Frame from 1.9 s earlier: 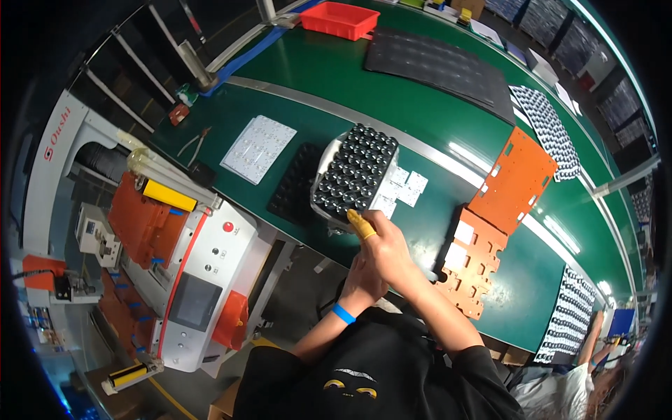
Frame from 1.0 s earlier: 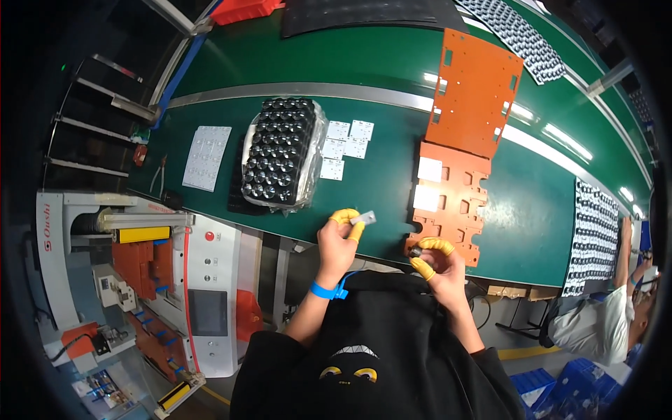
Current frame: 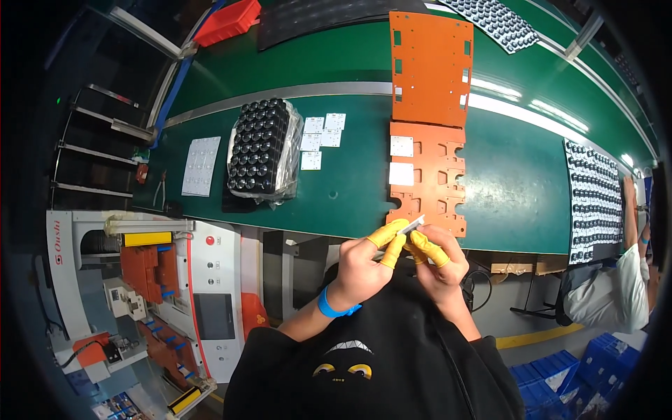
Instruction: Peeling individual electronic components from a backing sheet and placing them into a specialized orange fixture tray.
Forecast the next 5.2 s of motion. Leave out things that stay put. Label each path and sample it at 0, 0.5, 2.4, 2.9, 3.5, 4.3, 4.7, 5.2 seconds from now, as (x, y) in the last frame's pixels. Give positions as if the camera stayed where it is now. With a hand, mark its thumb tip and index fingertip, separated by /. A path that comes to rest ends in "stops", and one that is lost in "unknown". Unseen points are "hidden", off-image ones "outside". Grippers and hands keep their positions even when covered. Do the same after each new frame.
small white square circuit board: (413, 225) (416, 232) (456, 153) stops
small white square circuit board: (311, 161) (311, 161) hidden hidden (366, 187) (395, 203) (404, 226) (409, 232)
small black round lens: hidden hidden (275, 183) (300, 182) (394, 205) (406, 218) (408, 240) hidden
left hand: (398, 238)/(398, 218) (401, 244)/(400, 224) (351, 202)/(349, 197) (347, 198)/(341, 191) (377, 203)/(379, 186) (401, 226)/(401, 202) (398, 243)/(397, 229) (404, 250)/(396, 228)
right hand: (415, 246)/(418, 236) (424, 231)/(418, 229) (287, 186)/(270, 167) (304, 184)/(300, 170) (395, 220)/(401, 201) (409, 229)/(413, 214) (406, 251)/(411, 242) (410, 240)/(405, 245)

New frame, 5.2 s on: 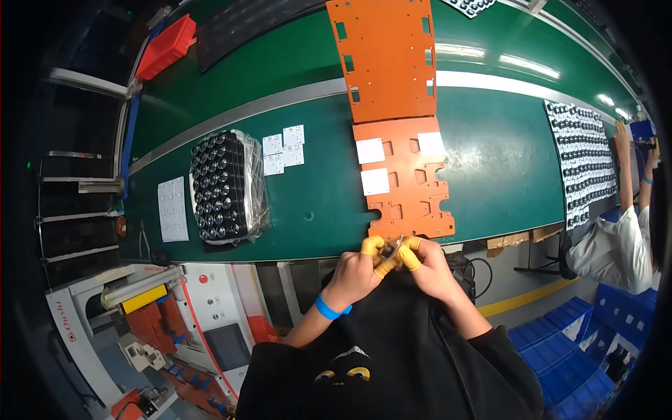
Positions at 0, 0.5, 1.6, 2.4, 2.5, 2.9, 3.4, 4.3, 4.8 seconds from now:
small white square circuit board: (393, 249) (396, 234) (378, 214) stops
small white square circuit board: (293, 155) (293, 155) (293, 155) (339, 202) (335, 198) hidden hidden (359, 224) (375, 231)
small black round lens: hidden hidden hidden hidden hidden (238, 198) (240, 205) (375, 233) (384, 239)
left hand: (392, 259)/(380, 238) (387, 244)/(382, 231) (372, 220)/(365, 215) (349, 208)/(333, 193) (345, 206)/(329, 194) (343, 199)/(331, 191) (346, 207)/(327, 188) (356, 230)/(359, 211) (371, 241)/(374, 221)
right hand: (396, 251)/(393, 255) (402, 248)/(391, 246) (463, 183)/(459, 173) (400, 179)/(395, 164) (336, 203)/(327, 189) (253, 205)/(238, 188) (248, 209)/(242, 201) (382, 243)/(386, 229) (395, 255)/(394, 247)

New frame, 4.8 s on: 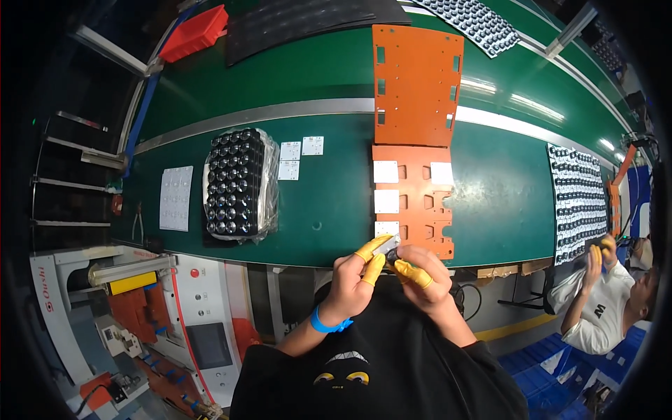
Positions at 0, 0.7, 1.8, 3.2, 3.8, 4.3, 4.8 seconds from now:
small white square circuit board: (386, 246) (393, 249) (443, 200) stops
small white square circuit board: (313, 146) (313, 146) (313, 146) (336, 229) (377, 227) (386, 225) (394, 231)
small black round lens: hidden hidden hidden (256, 188) (393, 236) stops
left hand: (380, 255)/(385, 237) (388, 268)/(393, 243) (342, 185)/(329, 163) (347, 232)/(328, 219) (369, 236)/(367, 221) (380, 235)/(379, 217) (392, 250)/(387, 224)
right hand: (400, 272)/(402, 263) (400, 268)/(401, 258) (451, 205)/(452, 209) (262, 197)/(257, 182) (392, 248)/(399, 231) (397, 247)/(402, 231) (398, 244)/(406, 232)

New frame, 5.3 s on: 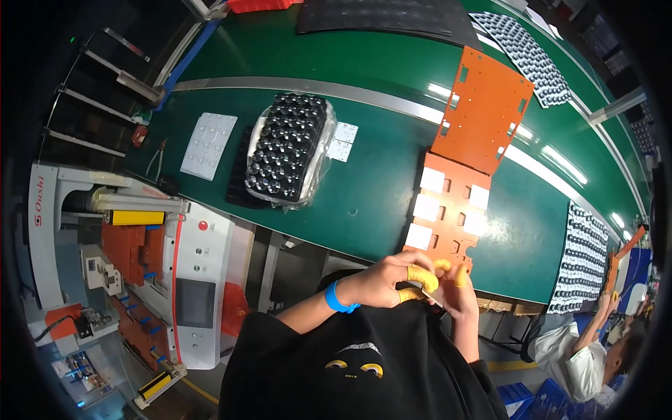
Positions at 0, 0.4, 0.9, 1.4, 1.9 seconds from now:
small white square circuit board: (432, 298) (439, 301) (470, 249) (468, 250) (465, 252)
left hand: (419, 292)/(435, 283) (426, 296)/(442, 285) (419, 404)/(423, 404) (453, 392)/(440, 388) (421, 366)/(407, 358)
right hand: (453, 272)/(428, 269) (444, 295)/(438, 289) (473, 249)/(470, 252) (470, 249)/(468, 252) (472, 250)/(474, 248)

